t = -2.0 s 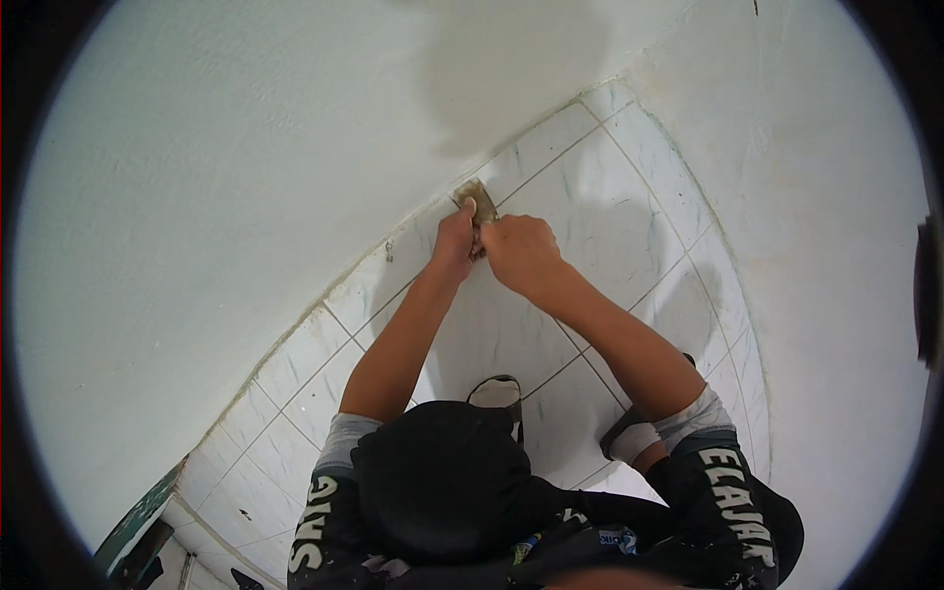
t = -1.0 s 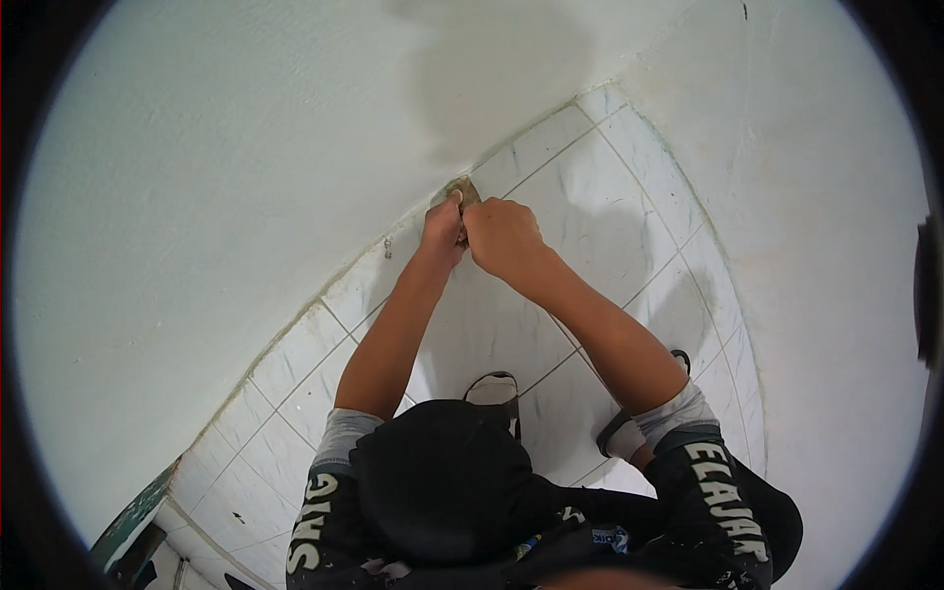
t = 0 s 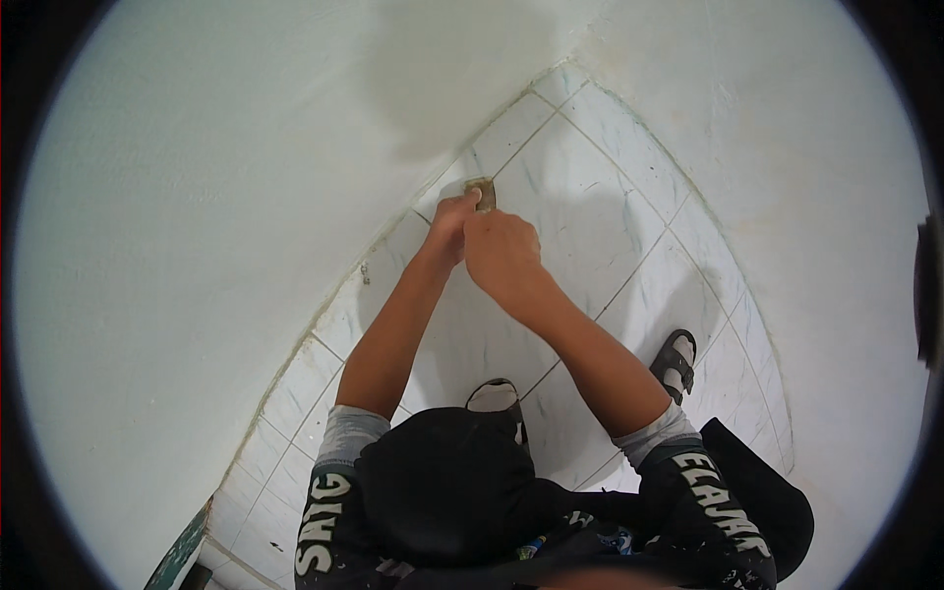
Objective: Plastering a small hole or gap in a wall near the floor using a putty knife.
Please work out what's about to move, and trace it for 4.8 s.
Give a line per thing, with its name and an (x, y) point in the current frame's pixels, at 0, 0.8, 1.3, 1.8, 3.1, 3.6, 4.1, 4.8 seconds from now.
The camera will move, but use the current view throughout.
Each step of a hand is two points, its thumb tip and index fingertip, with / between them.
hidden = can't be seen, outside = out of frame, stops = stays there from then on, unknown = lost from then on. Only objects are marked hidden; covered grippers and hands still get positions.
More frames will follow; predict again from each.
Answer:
metal putty knife with dark handle: (485, 202) (494, 201) (501, 224) (508, 225) (510, 236) (440, 238) (415, 244) (408, 249)
left hand: (478, 189)/(488, 208) (489, 186)/(496, 204) (493, 198)/(498, 217) (497, 197)/(504, 219) (497, 213)/(507, 236) (424, 227)/(443, 242) (405, 231)/(424, 242) (405, 240)/(423, 246)
right hand: (484, 247)/(485, 246) (491, 245)/(492, 241) (502, 258)/(501, 257) (515, 261)/(514, 259) (521, 275)/(519, 270) (468, 277)/(465, 274) (437, 279)/(435, 277) (415, 294)/(418, 289)

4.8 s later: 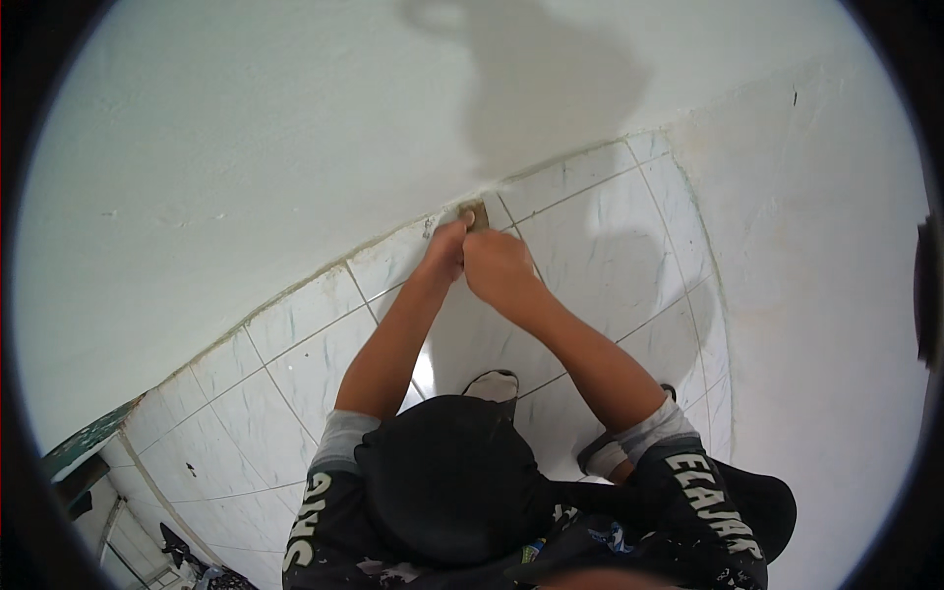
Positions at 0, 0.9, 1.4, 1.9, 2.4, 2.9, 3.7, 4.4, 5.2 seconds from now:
metal putty knife with dark handle: (478, 223) (477, 217) (470, 224) (463, 244) (449, 263) (445, 268) (431, 243) (412, 279) (397, 276)
left hand: (471, 216)/(483, 228) (466, 211)/(478, 225) (461, 212)/(474, 226) (450, 232)/(465, 243) (436, 246)/(452, 257) (432, 252)/(448, 264) (422, 235)/(439, 245) (401, 266)/(416, 277) (387, 261)/(406, 273)
right hand: (478, 262)/(480, 259) (481, 258)/(480, 256) (474, 265)/(475, 265) (466, 285)/(466, 279) (450, 304)/(452, 296) (448, 309)/(449, 300) (435, 292)/(436, 282) (411, 318)/(412, 312) (410, 318)/(409, 309)

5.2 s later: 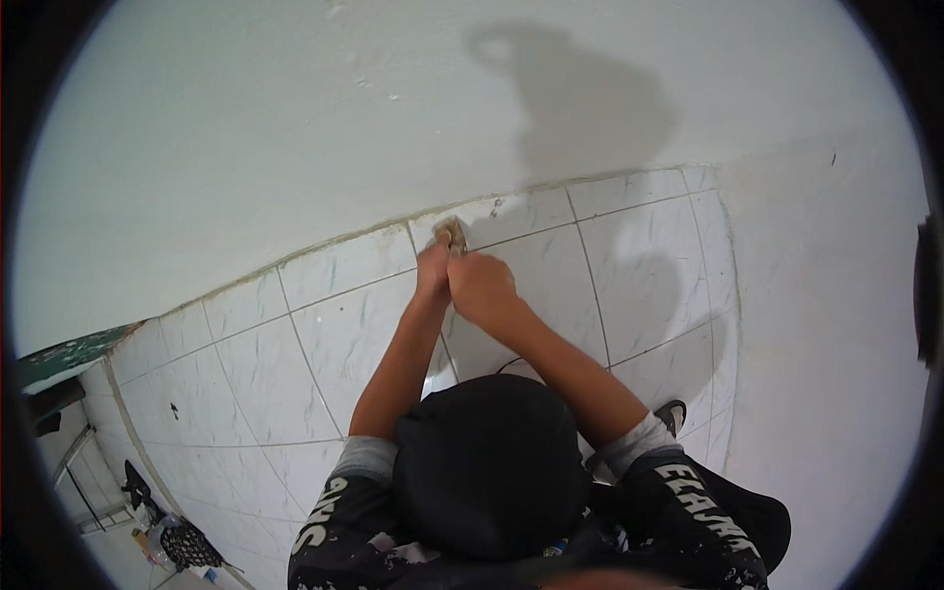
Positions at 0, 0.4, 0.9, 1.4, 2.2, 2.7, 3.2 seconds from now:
metal putty knife with dark handle: (456, 246) (542, 262) (554, 267) (561, 268) (584, 197) (591, 208) (589, 198)
left hand: (446, 232)/(461, 248) (533, 241)/(539, 263) (548, 246)/(551, 267) (555, 247)/(556, 269) (571, 193)/(580, 211) stops
right hand: (465, 288)/(464, 279) (540, 300)/(541, 290) (555, 302)/(554, 296) (557, 305)/(558, 299) (592, 238)/(591, 233) (595, 240)/(597, 238) (595, 231)/(598, 230)

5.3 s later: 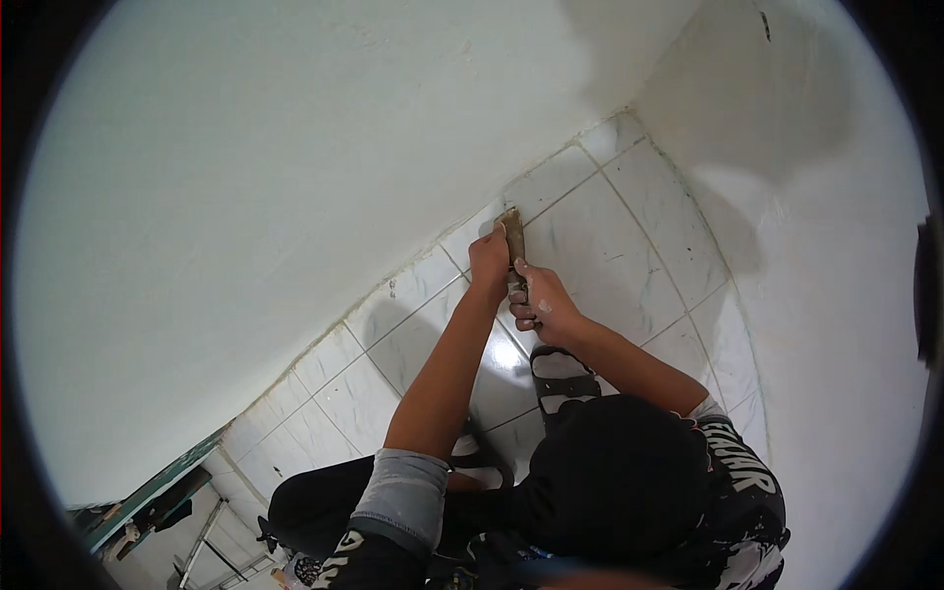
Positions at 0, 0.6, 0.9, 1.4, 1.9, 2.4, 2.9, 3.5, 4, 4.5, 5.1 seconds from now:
metal putty knife with dark handle: (516, 252) (500, 238) (503, 242) (503, 228) (507, 226) (511, 230) (514, 235) (512, 232) (508, 221) (505, 228) (506, 229)
left hand: (502, 220)/(514, 239) (489, 209)/(499, 230) (492, 207)/(502, 230) (496, 202)/(503, 222) (496, 201)/(506, 221) (497, 200)/(509, 224) (500, 199)/(511, 223) (502, 207)/(512, 224) (498, 204)/(509, 220) (497, 208)/(506, 225) (499, 209)/(507, 231)
right hand: (516, 264)/(519, 281) (489, 249)/(493, 262) (491, 249)/(495, 259) (490, 241)/(496, 247) (493, 242)/(501, 248) (500, 241)/(509, 247) (503, 241)/(509, 244) (503, 242)/(508, 246) (497, 236)/(504, 240) (493, 241)/(500, 245) (490, 243)/(495, 251)

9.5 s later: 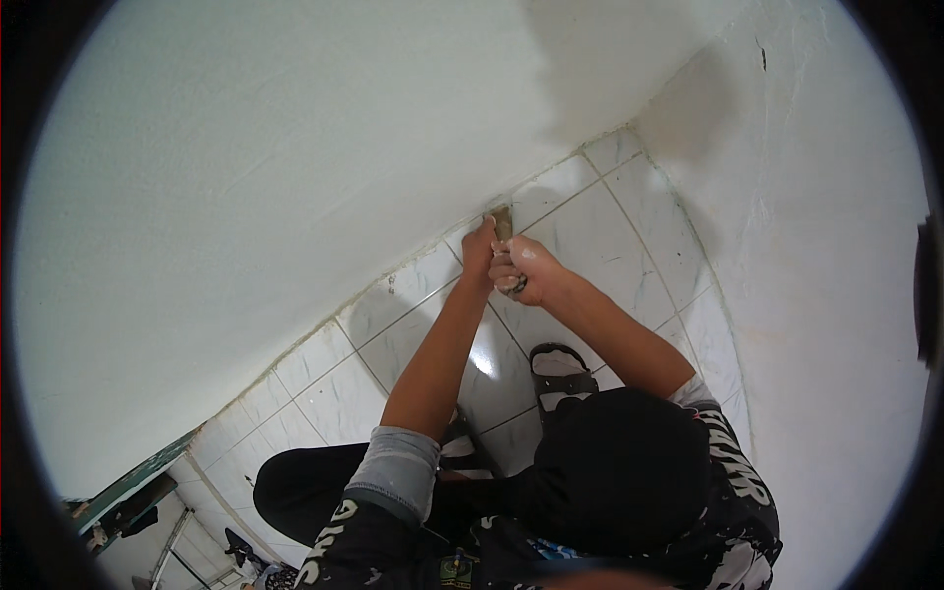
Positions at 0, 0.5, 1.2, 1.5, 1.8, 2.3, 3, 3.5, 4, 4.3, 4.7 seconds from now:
metal putty knife with dark handle: (503, 236) (498, 247) (498, 246) (505, 234) (532, 240) (555, 258) (616, 219) (614, 189) (612, 178) (611, 172) (608, 187)
left hand: (491, 217)/(501, 237) (486, 227)/(495, 247) (485, 224)/(498, 245) (488, 215)/(505, 232) (516, 212)/(527, 231) (540, 228)/(547, 252) (554, 248)/(553, 269) (595, 225)/(609, 187) (603, 219)/(604, 177) (607, 222)/(605, 173) (561, 253)/(561, 226)
right hand: (498, 248)/(503, 247) (491, 260)/(494, 257) (491, 256)/(498, 257) (502, 242)/(513, 249) (529, 245)/(542, 257) (552, 265)/(563, 277) (621, 242)/(624, 233) (615, 220)/(615, 207) (609, 216)/(612, 215) (609, 211)/(612, 212) (609, 211)/(613, 198)

